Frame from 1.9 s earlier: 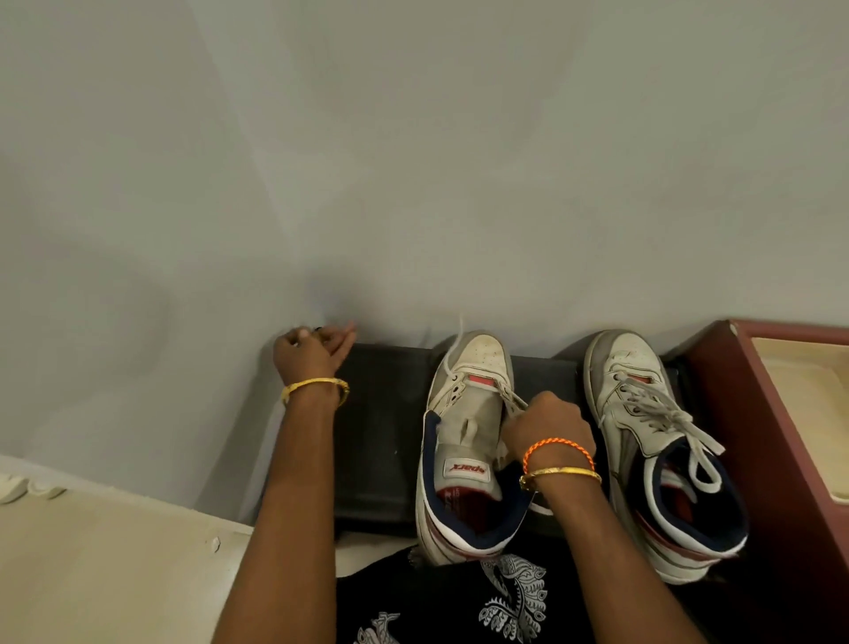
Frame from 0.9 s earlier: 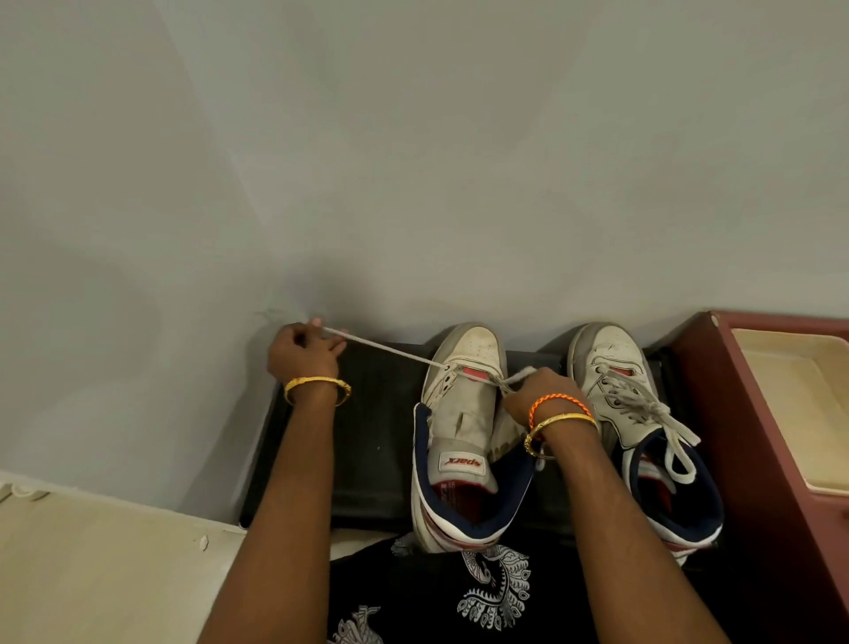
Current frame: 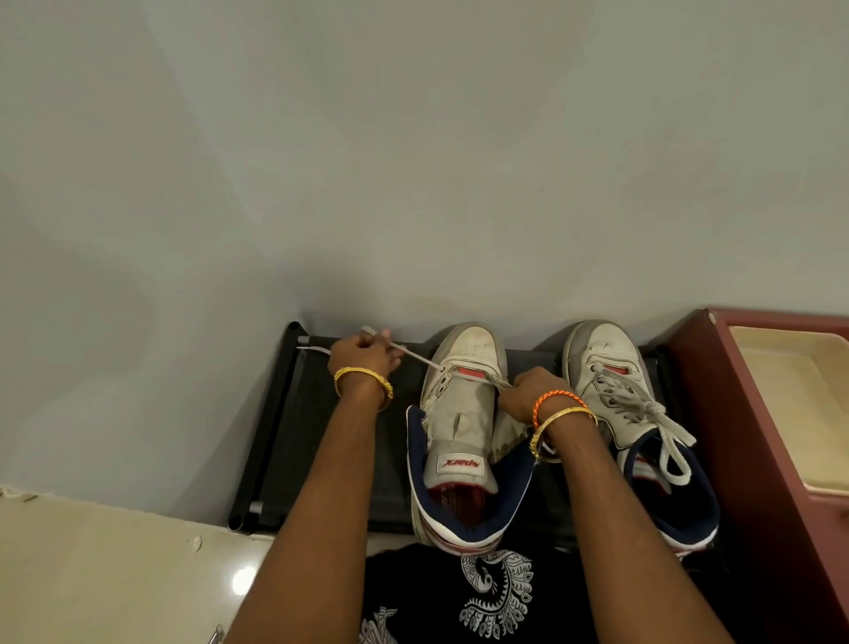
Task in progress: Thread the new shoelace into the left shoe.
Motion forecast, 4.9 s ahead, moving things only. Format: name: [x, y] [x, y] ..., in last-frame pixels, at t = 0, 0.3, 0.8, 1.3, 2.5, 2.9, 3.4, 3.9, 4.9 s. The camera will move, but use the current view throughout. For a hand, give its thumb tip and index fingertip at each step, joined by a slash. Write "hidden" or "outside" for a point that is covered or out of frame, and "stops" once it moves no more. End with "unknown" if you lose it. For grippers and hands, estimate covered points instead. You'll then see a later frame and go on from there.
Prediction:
white shoelace: [427, 363] [408, 366] [398, 353] [401, 367] [412, 364] [429, 367] [447, 371] [479, 370] [448, 363]
left hand: [385, 335]/[387, 338] [322, 343]/[323, 360] [436, 358]/[433, 368] [339, 351]/[334, 363] [373, 354]/[369, 356] [408, 347]/[410, 338] [437, 363]/[429, 371] [443, 358]/[435, 374] [409, 283]/[433, 287]
right hand: [498, 394]/[508, 406] [495, 396]/[514, 407] [491, 395]/[508, 408] [494, 385]/[514, 405] [492, 390]/[504, 371] [532, 364]/[518, 353] [497, 391]/[511, 402] [551, 335]/[564, 328] [555, 266]/[532, 296]

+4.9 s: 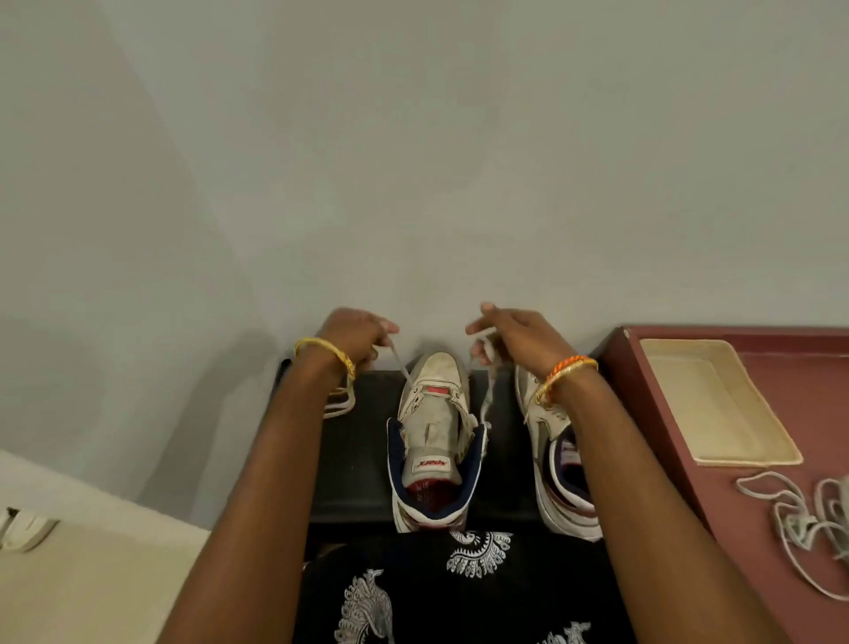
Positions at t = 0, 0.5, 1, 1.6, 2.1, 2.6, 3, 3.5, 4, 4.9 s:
white shoelace: [410, 380] [403, 364] [431, 394] [466, 395] [424, 387] [400, 393] [410, 385] [372, 277] [385, 127] hidden
left hand: [379, 322]/[398, 325] [346, 106]/[395, 118] [383, 359]/[391, 349] [413, 394]/[405, 403] [402, 387]/[398, 396] [343, 391]/[335, 394] [340, 353]/[343, 351] outside unknown
right hand: [483, 304]/[469, 327] [515, 83]/[483, 81] [477, 343]/[480, 347] [525, 363]/[534, 370] [463, 413]/[473, 406] [463, 413]/[477, 409] [483, 347]/[479, 360] outside unknown

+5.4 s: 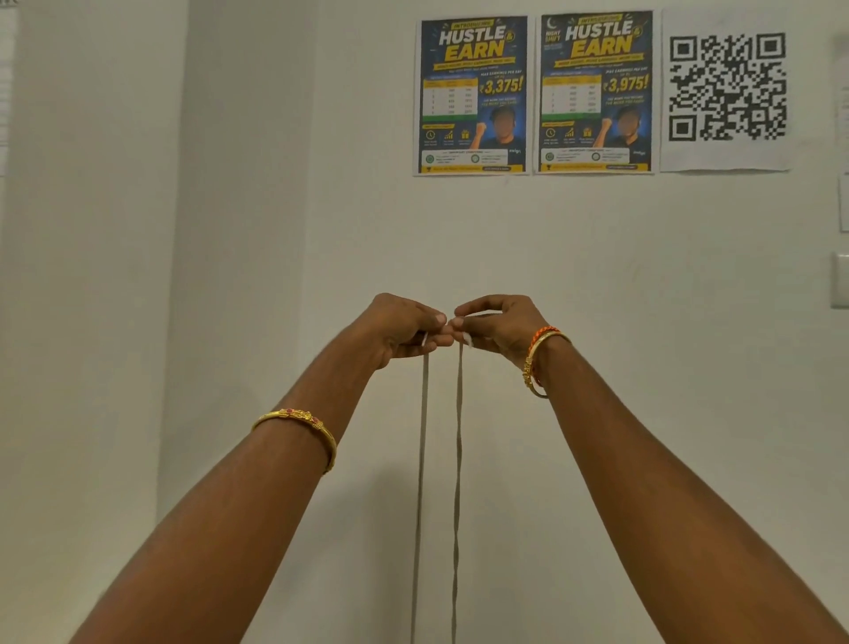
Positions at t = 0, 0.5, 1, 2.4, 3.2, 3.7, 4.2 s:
white shoelace: [421, 478] [424, 465] [429, 459] outside outside stops
left hand: [440, 318]/[445, 322] [440, 309]/[451, 309] [446, 301]/[457, 307] outside outside outside outside
right hand: [456, 325]/[456, 317] [462, 310]/[467, 295] [460, 297]/[471, 284] outside outside outside outside

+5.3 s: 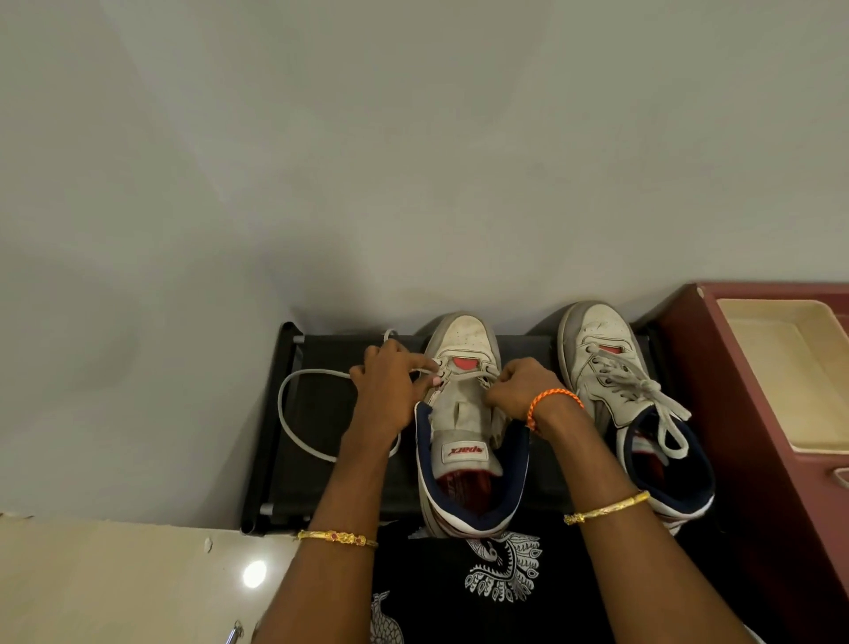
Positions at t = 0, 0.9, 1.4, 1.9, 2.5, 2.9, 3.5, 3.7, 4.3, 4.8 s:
white shoelace: [431, 376] [411, 361] [408, 362] [382, 364] [406, 360] [384, 362] [423, 367] [399, 362] [407, 347] [420, 340]
left hand: [436, 371]/[437, 360] [402, 356]/[395, 332] [400, 355]/[400, 347] [346, 345]/[329, 320] [394, 354]/[393, 350] [273, 345]/[260, 339] [409, 358]/[410, 353] [378, 353]/[382, 351] [393, 315]/[405, 316] [331, 252]/[356, 266]
right hand: [485, 397]/[496, 394] [496, 400]/[501, 400] [496, 401]/[501, 399] [497, 402]/[502, 401] [497, 402]/[501, 401] [499, 403]/[506, 402] [499, 403]/[504, 402] [501, 402]/[505, 403] [483, 385]/[503, 386] [500, 295]/[495, 297]

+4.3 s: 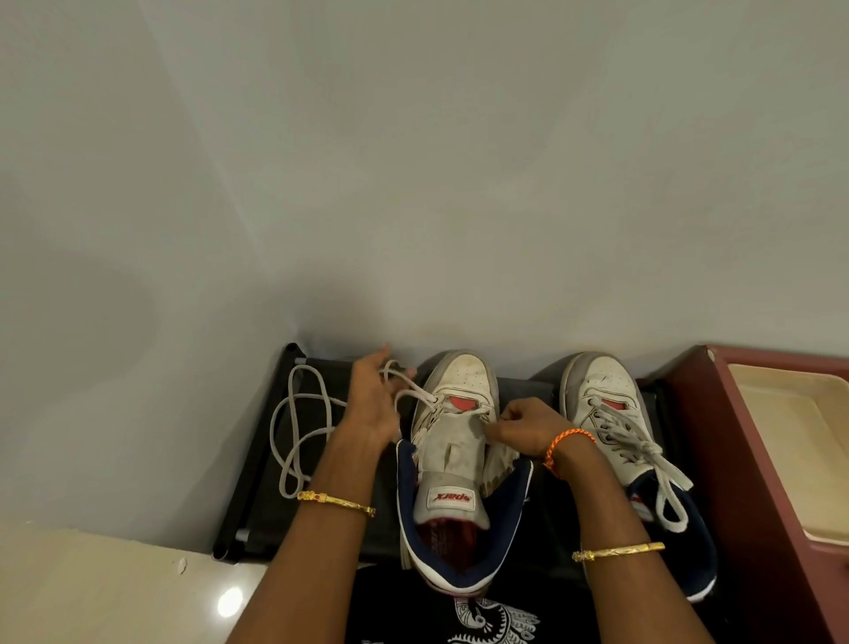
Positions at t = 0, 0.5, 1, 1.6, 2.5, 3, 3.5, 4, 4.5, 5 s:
white sneaker with navy lining: [454, 473] [458, 477] [458, 477] [458, 477] [458, 477] [458, 477] [471, 476] stops
white shoelace: [405, 381] [414, 377] [444, 391] [442, 395] [424, 404] [369, 411] [384, 414] [380, 412] [382, 413] [391, 416]
left hand: [394, 347]/[406, 350] [336, 281]/[358, 297] [419, 353]/[365, 313] [413, 362]/[429, 363] [387, 344]/[406, 349] [475, 394]/[477, 374] [470, 404]/[452, 396] [473, 422]/[452, 415] stops
right hand: [478, 428]/[498, 432] [499, 340]/[492, 341] [526, 344]/[530, 337] [502, 383]/[500, 360] [489, 366]/[489, 368] [484, 396]/[494, 367] [518, 427]/[505, 424] [510, 431]/[502, 426] [510, 431]/[502, 425] [488, 424]/[491, 422]

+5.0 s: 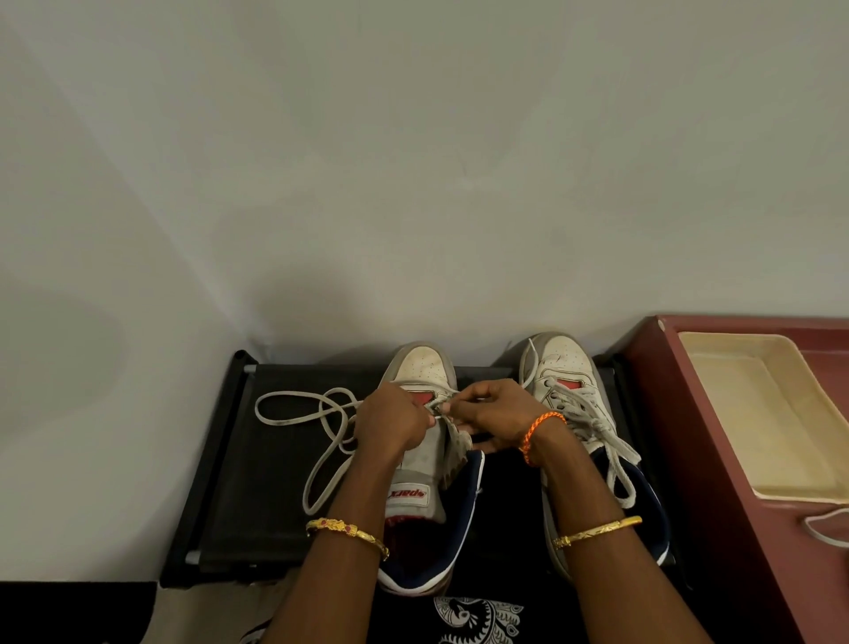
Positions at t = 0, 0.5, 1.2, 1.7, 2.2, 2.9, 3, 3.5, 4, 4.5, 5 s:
white shoelace: [342, 417] [340, 415] [343, 417] [343, 423] [384, 424] [375, 411] [375, 410] [463, 433] [425, 394] [460, 418] [435, 397]
left hand: [430, 411]/[414, 405] [434, 409]/[420, 396] [434, 412]/[410, 395] [450, 390]/[440, 398] [487, 421]/[451, 455] [473, 418]/[455, 453] [470, 416]/[453, 453] [457, 421]/[453, 450] [461, 416]/[453, 441] [454, 416]/[452, 445] [461, 414]/[456, 447]
right hand: [439, 416]/[444, 413] [461, 426]/[448, 414] [457, 406]/[449, 414] [463, 401]/[463, 411] [582, 355]/[568, 344] [467, 409]/[465, 409] [471, 417]/[466, 416] [583, 257]/[579, 254] [459, 404]/[470, 425] [521, 308]/[534, 345] [474, 410]/[469, 409]

